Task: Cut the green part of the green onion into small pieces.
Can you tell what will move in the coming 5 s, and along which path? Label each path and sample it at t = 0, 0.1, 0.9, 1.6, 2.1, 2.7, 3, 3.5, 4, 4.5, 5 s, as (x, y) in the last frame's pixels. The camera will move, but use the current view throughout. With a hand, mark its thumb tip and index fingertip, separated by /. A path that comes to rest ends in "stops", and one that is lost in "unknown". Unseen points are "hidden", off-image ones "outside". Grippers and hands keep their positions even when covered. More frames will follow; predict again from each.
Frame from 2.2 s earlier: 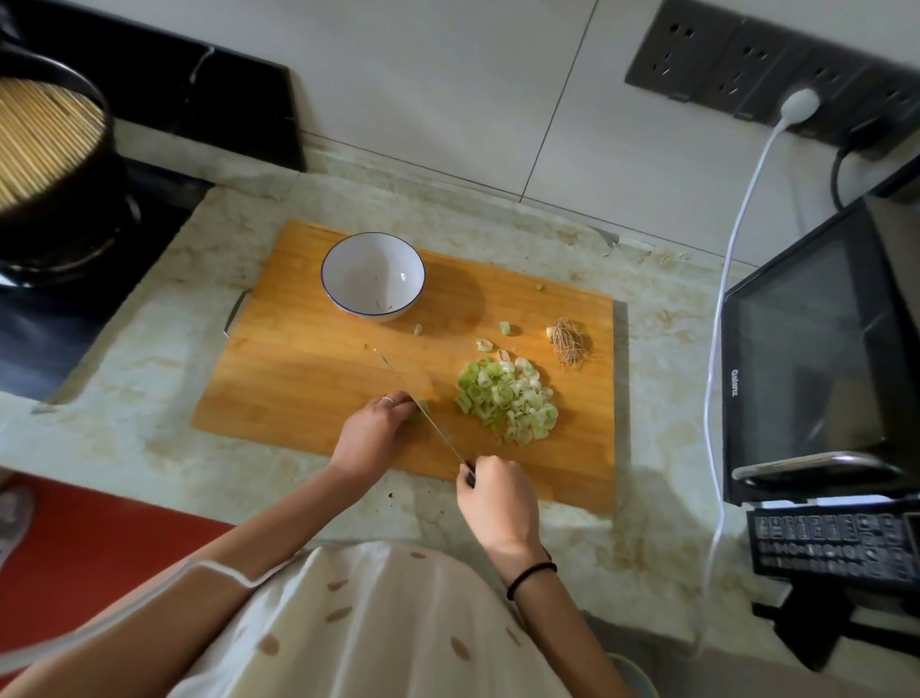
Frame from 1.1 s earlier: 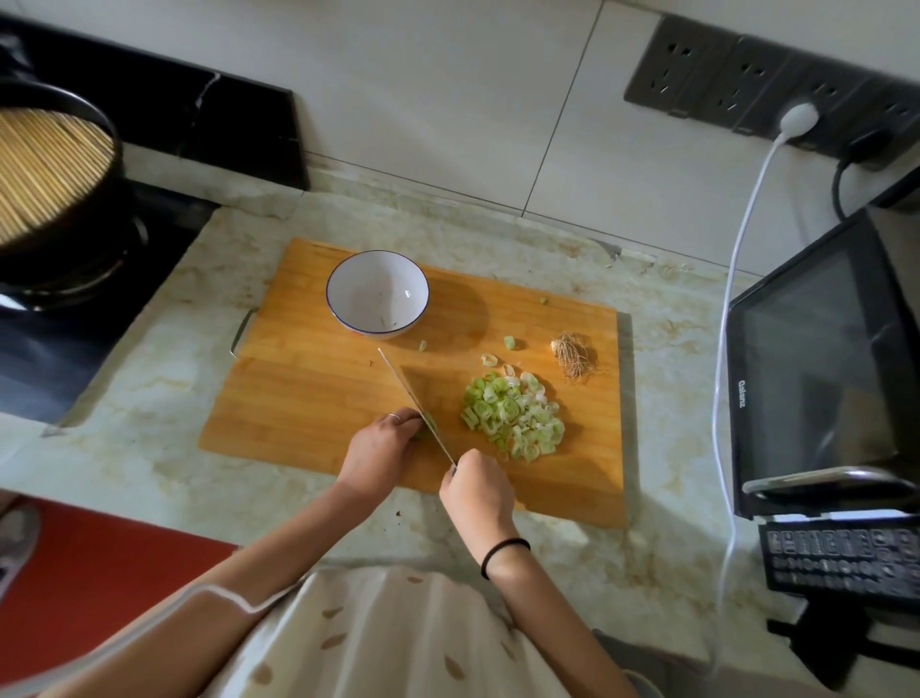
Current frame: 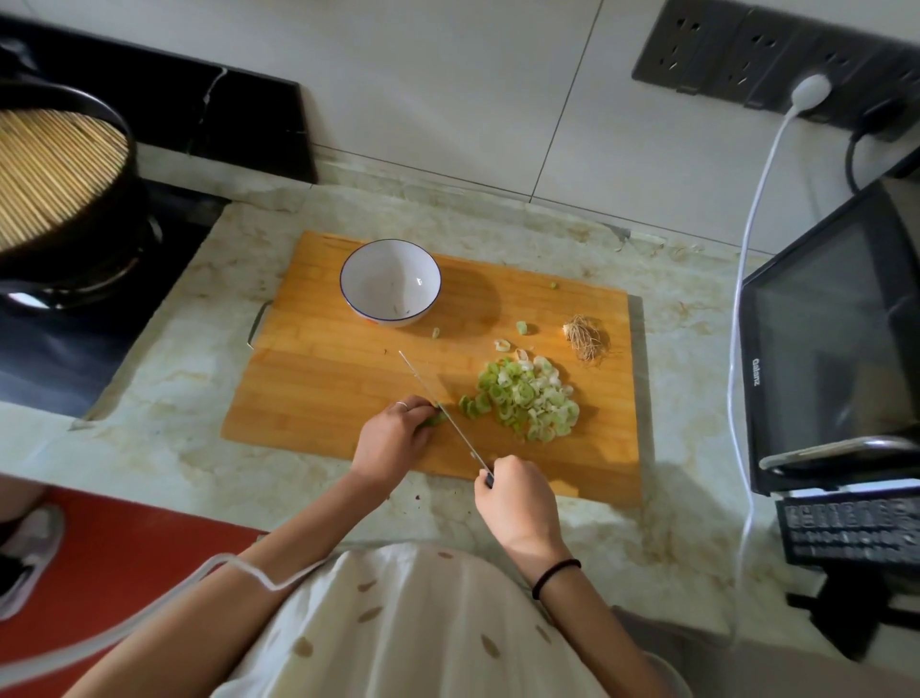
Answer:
cleaver with black handle: (457, 429) (457, 430) (438, 409) (480, 417) (460, 442) (450, 438) (435, 419) (448, 416) (453, 427) (443, 425) (435, 412)
green onion stalk: (433, 420) (434, 419) (435, 415) (404, 439) (424, 428) (425, 422) (424, 423) (423, 422) (433, 417) stops
left hand: (426, 431)/(434, 417) (427, 430)/(434, 416) (419, 432)/(431, 421) (355, 405)/(363, 401) (414, 446)/(426, 420) (407, 440)/(423, 423) (407, 441)/(421, 424) (408, 439)/(421, 422) (423, 430)/(430, 414) stops
right hand: (484, 470)/(493, 495) (484, 470)/(493, 496) (465, 448)/(467, 459) (506, 456)/(518, 488) (492, 477)/(506, 505) (480, 478)/(482, 492) (467, 459)/(467, 466) (472, 459)/(478, 477) (483, 466)/(488, 490) (479, 469)/(477, 479) (467, 455)/(468, 464)

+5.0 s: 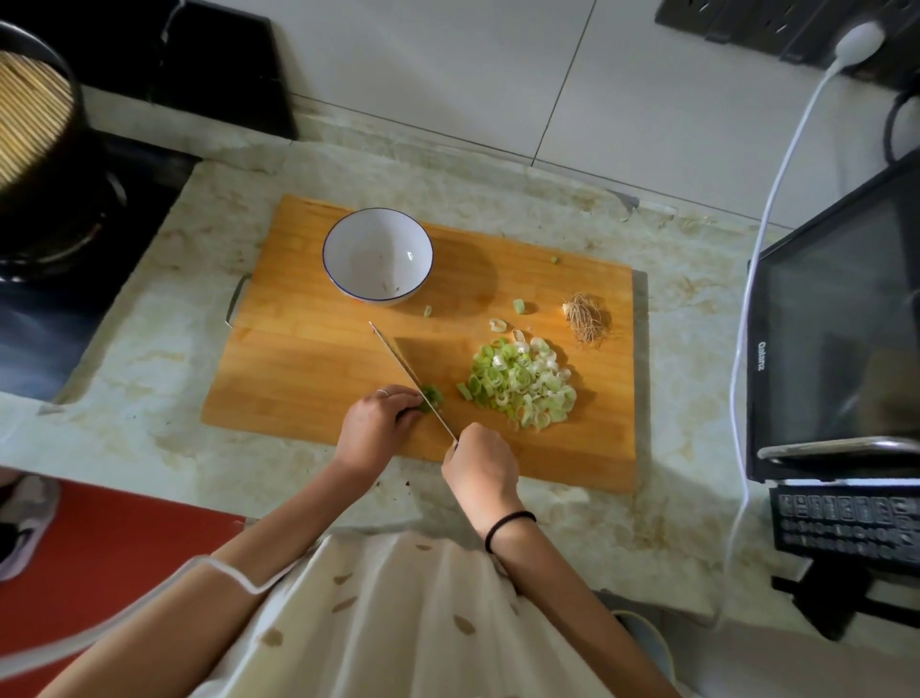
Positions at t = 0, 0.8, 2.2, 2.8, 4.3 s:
cleaver with black handle: (425, 399) (440, 417) (450, 399) (434, 428) (427, 424)
left hand: (412, 415)/(418, 405) (414, 417)/(413, 408) (403, 419)/(410, 417) (394, 424)/(404, 413) (400, 413)/(407, 411)
right hand: (458, 444)/(459, 452) (470, 456)/(474, 482) (478, 442)/(484, 465) (470, 468)/(474, 491) (465, 452)/(469, 471)

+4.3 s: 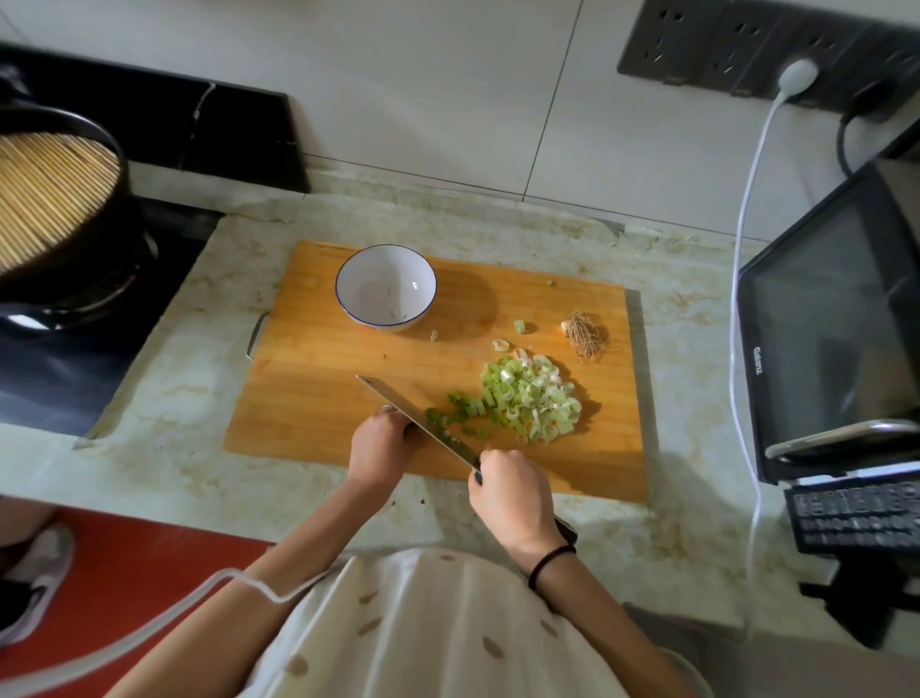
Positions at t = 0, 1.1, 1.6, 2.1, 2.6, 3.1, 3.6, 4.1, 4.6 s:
cleaver with black handle: (438, 436) (428, 419) (456, 408) (437, 440) (429, 439) (430, 426) (447, 424) (439, 438) (420, 411)
right hand: (476, 461)/(481, 479) (460, 457)/(459, 465) (491, 448)/(501, 470) (471, 473)/(476, 493) (470, 475)/(468, 484) (450, 452)/(454, 461) (476, 461)/(483, 487) (478, 479)/(482, 496) (449, 443)/(455, 457)

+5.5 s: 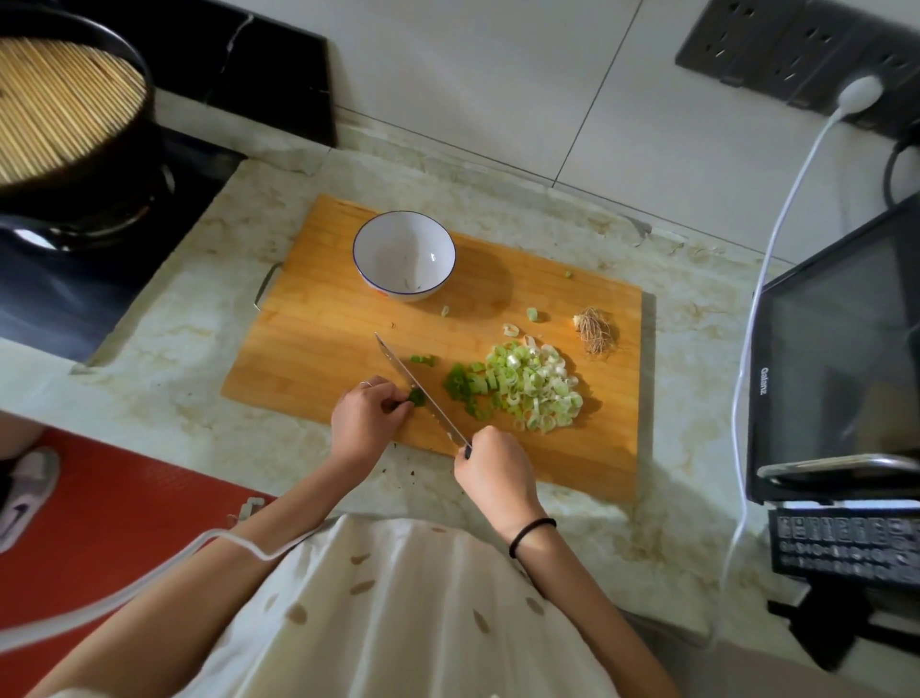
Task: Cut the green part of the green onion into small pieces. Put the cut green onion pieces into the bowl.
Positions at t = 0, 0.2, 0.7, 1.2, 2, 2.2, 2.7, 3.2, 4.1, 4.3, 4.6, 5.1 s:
cleaver with black handle: (436, 409) (431, 403) (412, 397) (429, 392) (404, 369) (419, 387) (419, 409) (414, 405) (458, 400) (506, 385) (541, 393) (557, 402)
green onion stalk: (414, 397) (414, 398) (414, 399) (412, 399) (412, 399) (411, 398) (406, 399) (403, 401) (402, 387) (427, 372) hidden hidden
left hand: (406, 407)/(402, 403) (397, 408)/(404, 400) (396, 406)/(403, 398) (400, 406)/(407, 399) (399, 405)/(406, 399) (401, 404)/(406, 399) (398, 407)/(394, 406) (391, 406)/(395, 403) (391, 391)/(395, 386) (423, 375)/(426, 368) (448, 350)/(460, 337) (559, 436)/(589, 378)
right hand: (466, 449)/(474, 469) (458, 447)/(461, 462) (449, 418)/(452, 439) (462, 427)/(470, 453) (434, 403)/(441, 422) (451, 418)/(462, 443) (451, 445)/(461, 471) (444, 448)/(447, 457) (488, 444)/(494, 466) (520, 433)/(525, 464) (579, 436)/(592, 401) (622, 448)/(614, 400)

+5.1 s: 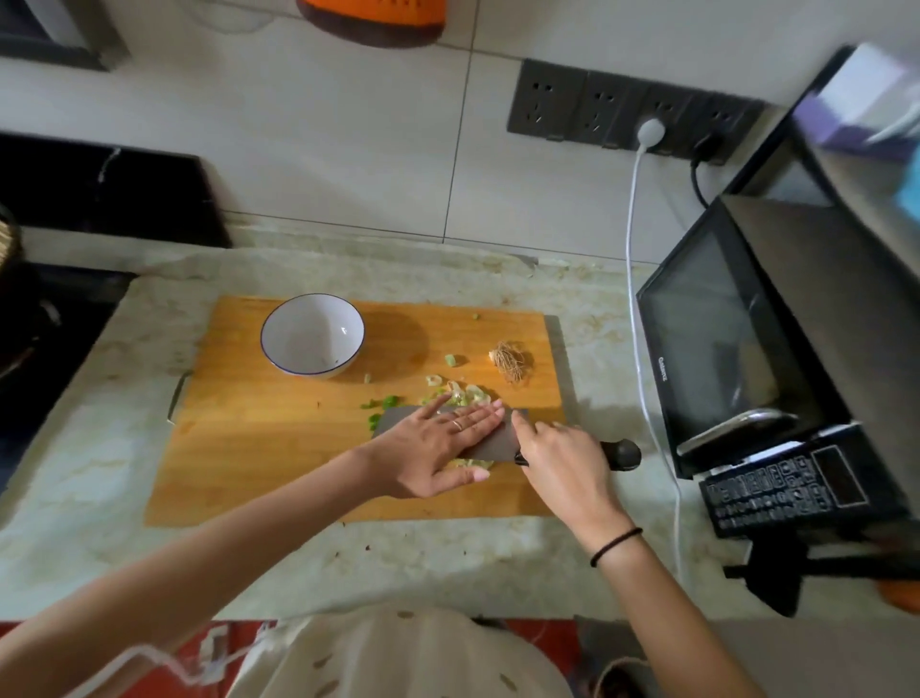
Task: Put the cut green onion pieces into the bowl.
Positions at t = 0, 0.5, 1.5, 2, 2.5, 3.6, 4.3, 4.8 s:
cleaver with black handle: (482, 439) (517, 456) (539, 451) (549, 470) (542, 468) (549, 463) (538, 462) (514, 460)
pile of chopped green onion: (453, 400) (453, 400) (453, 400) (453, 400) (453, 400) (453, 400) (462, 428) (476, 430)
left hand: (485, 472)/(501, 410) (405, 385)/(424, 362) (417, 434)/(414, 427) (419, 382)/(395, 358) (462, 384)/(476, 388) (438, 392)/(465, 394) (419, 409)/(412, 384) (500, 418)/(483, 375)
right hand: (549, 466)/(529, 423) (537, 472)/(528, 472) (535, 491)/(537, 515) (551, 515)/(554, 531) (538, 501)/(543, 500) (547, 503)/(547, 516) (539, 482)/(551, 514) (512, 484)/(522, 511)

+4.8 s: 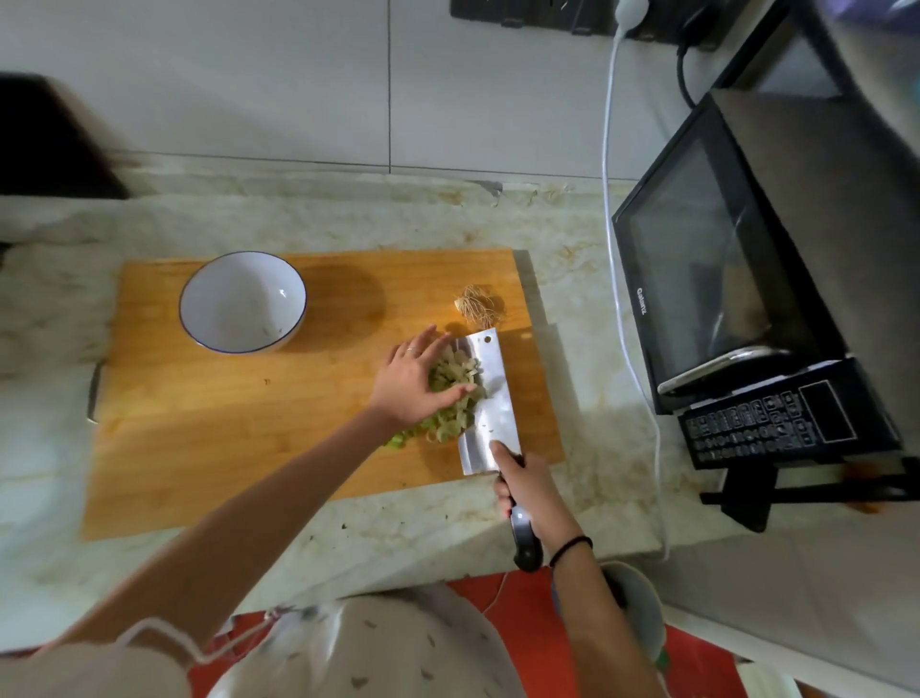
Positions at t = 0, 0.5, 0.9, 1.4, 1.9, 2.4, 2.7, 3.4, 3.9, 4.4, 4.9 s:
cleaver with black handle: (490, 420) (476, 419) (477, 414) (466, 399) (311, 340) (280, 338) (269, 330) (286, 329) (350, 342) (499, 401) (510, 449)
pile of chopped green onion: (446, 396) (454, 392) (458, 383) (446, 369) (292, 316) (274, 333) (262, 326) (253, 319) (247, 314) stops
left hand: (471, 381)/(450, 331) (485, 367)/(447, 348) (472, 354)/(458, 354) (454, 332)/(440, 331) (278, 271)/(268, 273) (261, 292)/(247, 310) (233, 251)/(261, 283) (259, 300)/(253, 303) (204, 361)/(201, 346) (318, 391)/(286, 366) (396, 355)/(399, 335)
right hand: (489, 446)/(502, 473) (469, 437)/(472, 462) (473, 435)/(472, 462) (468, 417)/(460, 427) (316, 353)/(314, 363) (294, 330)/(312, 345) (288, 318)/(284, 343) (310, 315)/(312, 341) (377, 350)/(402, 405) (495, 446)/(512, 483) (525, 474)/(517, 525)

